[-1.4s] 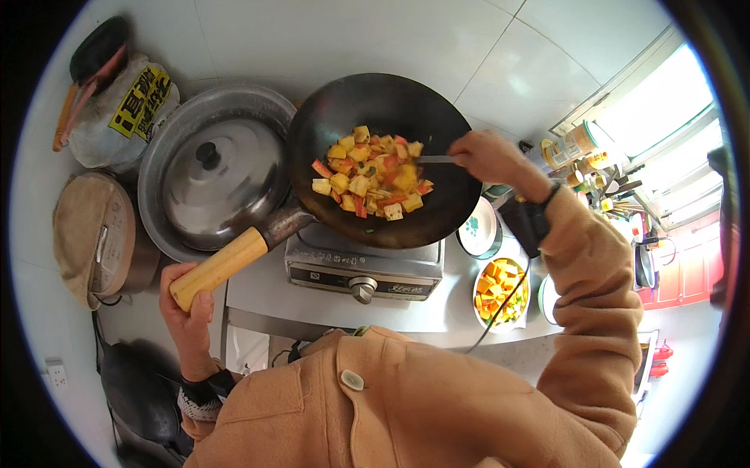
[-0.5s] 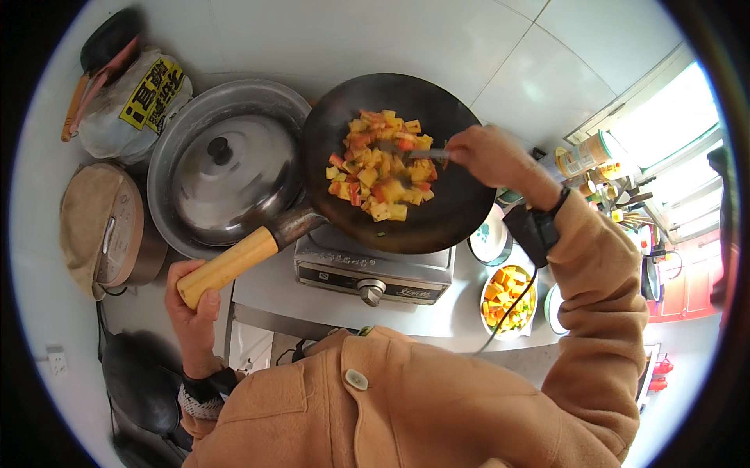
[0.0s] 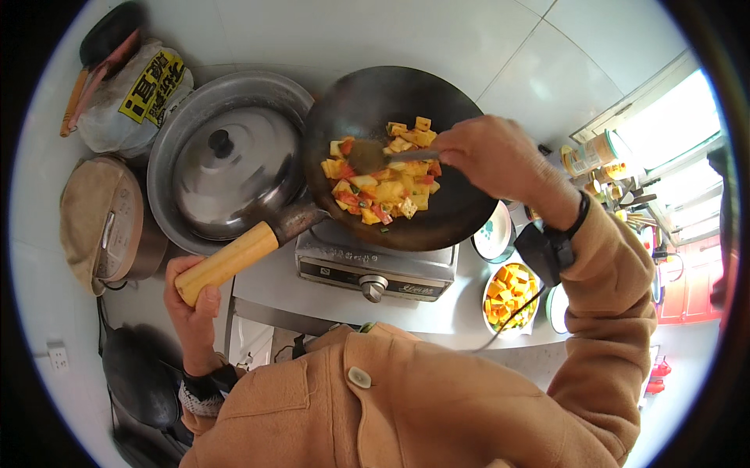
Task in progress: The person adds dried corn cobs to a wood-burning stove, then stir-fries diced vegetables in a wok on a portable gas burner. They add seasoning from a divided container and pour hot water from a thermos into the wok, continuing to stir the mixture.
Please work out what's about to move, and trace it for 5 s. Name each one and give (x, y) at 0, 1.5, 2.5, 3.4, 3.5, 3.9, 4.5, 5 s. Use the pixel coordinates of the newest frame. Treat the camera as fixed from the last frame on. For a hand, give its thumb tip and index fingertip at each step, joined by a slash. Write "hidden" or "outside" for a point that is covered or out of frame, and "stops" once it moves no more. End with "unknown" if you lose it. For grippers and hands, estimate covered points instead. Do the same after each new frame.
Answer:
black wok with wooden handle: (400, 159) (400, 159) (401, 160) (404, 162) (404, 163) (410, 162) (554, 288) hidden
metal spatula: (393, 157) (471, 134) (450, 148) (454, 129) (442, 134) (436, 215) hidden hidden
left hand: (210, 283)/(198, 263) (211, 283)/(198, 262) (212, 285)/(200, 266) (212, 288)/(201, 269) (213, 288)/(202, 269) (201, 272)/(193, 249) (493, 376)/(486, 350) (609, 385)/(612, 379)
right hand: (450, 156)/(441, 152) (497, 136)/(499, 135) (500, 152)/(500, 153) (479, 141)/(480, 142) (483, 142)/(483, 143) (464, 239)/(467, 236) (545, 401)/(548, 397) (563, 436)/(563, 432)

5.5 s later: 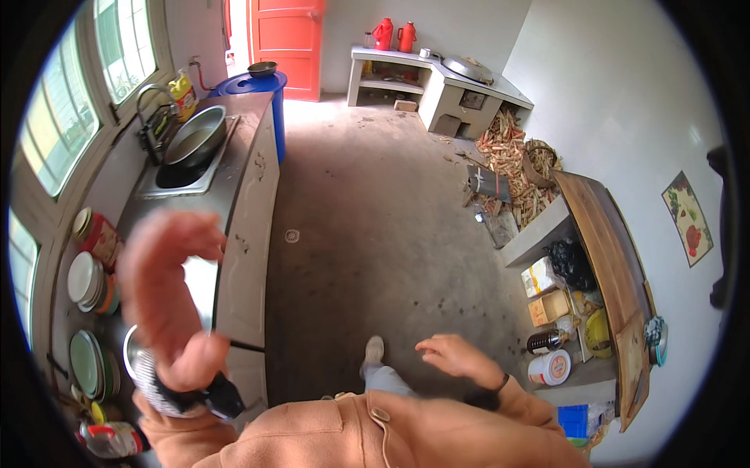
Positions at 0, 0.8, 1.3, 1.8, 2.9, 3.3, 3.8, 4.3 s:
white enamel mug: (424, 53) (424, 53) (424, 53) (424, 53) (426, 62) (421, 57) (399, 45) (399, 45)
left hand: (207, 355)/(174, 218) (353, 4)/outside outside outside (378, 33)/(374, 33) (384, 33)/(383, 35) (382, 32)/(380, 33) (388, 34)/(385, 36)
right hand: (426, 356)/(419, 349) (405, 122)/(402, 122) (410, 89)/(408, 90) (401, 65)/(399, 67) (430, 69)/(431, 69) (423, 64)/(423, 67) (404, 50)/(405, 50) (398, 32)/(397, 33)

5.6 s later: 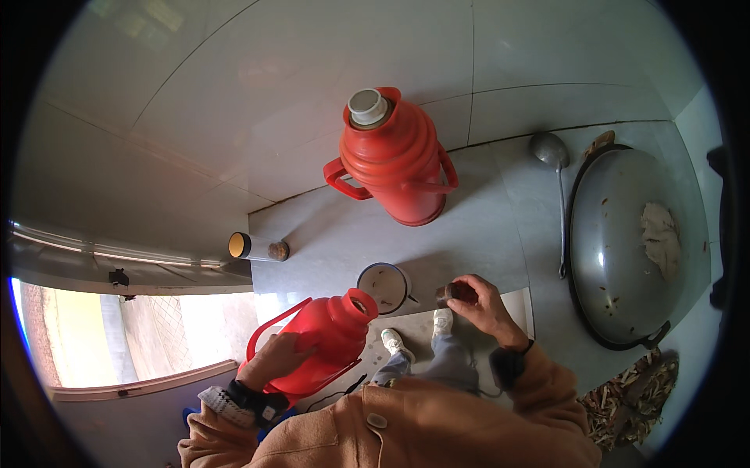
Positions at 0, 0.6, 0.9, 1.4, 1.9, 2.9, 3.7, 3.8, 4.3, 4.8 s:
red thermos with carrying handle: (319, 343) (296, 349) (286, 337) (261, 247) (281, 211) hidden hidden hidden hidden hidden
brown cork stopper: (457, 294) (311, 322) (207, 195) (207, 195) (207, 195) hidden hidden hidden hidden hidden
white enamel mug: (383, 288) (383, 288) (383, 288) (383, 288) (392, 289) (320, 424) outside outside hidden hidden
left hand: (315, 350)/(311, 344) (294, 368)/(288, 359) (275, 359)/(271, 350) (256, 275)/(259, 268) (293, 235)/(292, 231) outside outside outside outside unknown
right hand: (449, 304)/(454, 286) (338, 326)/(329, 299) (332, 297)/(328, 268) (427, 310)/(434, 292) (433, 298)/(433, 299) (344, 399)/(350, 398) outside outside outside unknown

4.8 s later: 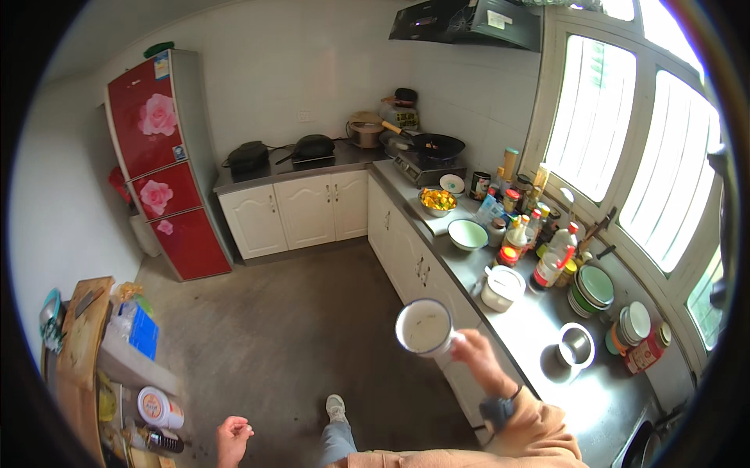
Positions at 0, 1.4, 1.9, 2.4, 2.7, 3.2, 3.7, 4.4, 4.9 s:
metal spatula: hidden (433, 151) (433, 151) (433, 151) (433, 151) (433, 151) (433, 151) (451, 150) (442, 153)
white enamel mug: (425, 329) (431, 119) (446, 121) (452, 169) (453, 236) (479, 269) (442, 148) hidden hidden
left hand: (247, 424)/(246, 420) (361, 169)/(363, 169) (370, 157)/(372, 158) (367, 166)/(368, 171) (375, 168)/(375, 172) (376, 163)/(378, 166) (381, 154)/(385, 153) (385, 135)/(389, 134) (384, 134)/(386, 134)
right hand: (457, 337)/(453, 340) (442, 126)/(447, 131) (459, 122)/(457, 128) (448, 182)/(451, 191) (443, 266)/(440, 267) (458, 301)/(457, 303) (429, 159)/(437, 153) (452, 146)/(453, 148) (447, 146)/(449, 150)

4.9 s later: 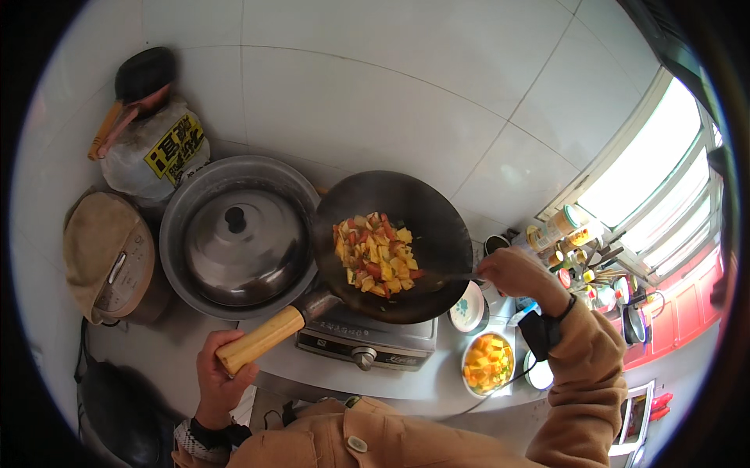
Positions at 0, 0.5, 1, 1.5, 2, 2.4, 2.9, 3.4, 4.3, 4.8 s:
metal spatula: (446, 277) (459, 254) (398, 262) (422, 251) (402, 250) (412, 239) (415, 247) (428, 268) (422, 262) (446, 255)
right hand: (479, 274)/(476, 273) (483, 257)/(481, 255) (433, 266)/(427, 262) (452, 253)/(448, 251) (433, 254)/(428, 251) (435, 251)/(432, 247) (454, 258)/(446, 253) (466, 270)/(462, 269) (457, 270)/(452, 265) (485, 267)/(477, 260)

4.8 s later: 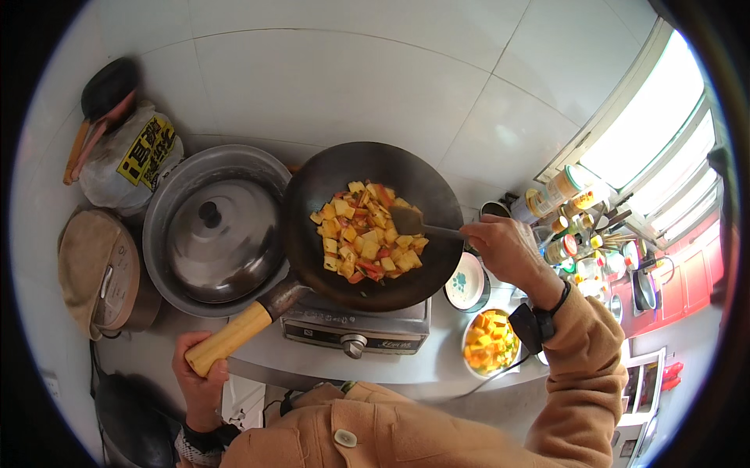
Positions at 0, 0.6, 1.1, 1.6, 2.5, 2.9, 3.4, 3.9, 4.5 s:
metal spatula: (431, 229) (434, 231) (439, 250) (439, 256) (426, 252) (425, 227) (406, 216) (384, 221) (404, 208)
right hand: (476, 241)/(467, 234) (476, 241)/(469, 233) (483, 254)/(478, 253) (487, 261)/(481, 257) (474, 260)/(467, 257) (460, 234)/(457, 233) (448, 230)/(440, 225) (424, 231)/(420, 226) (442, 216)/(436, 212)

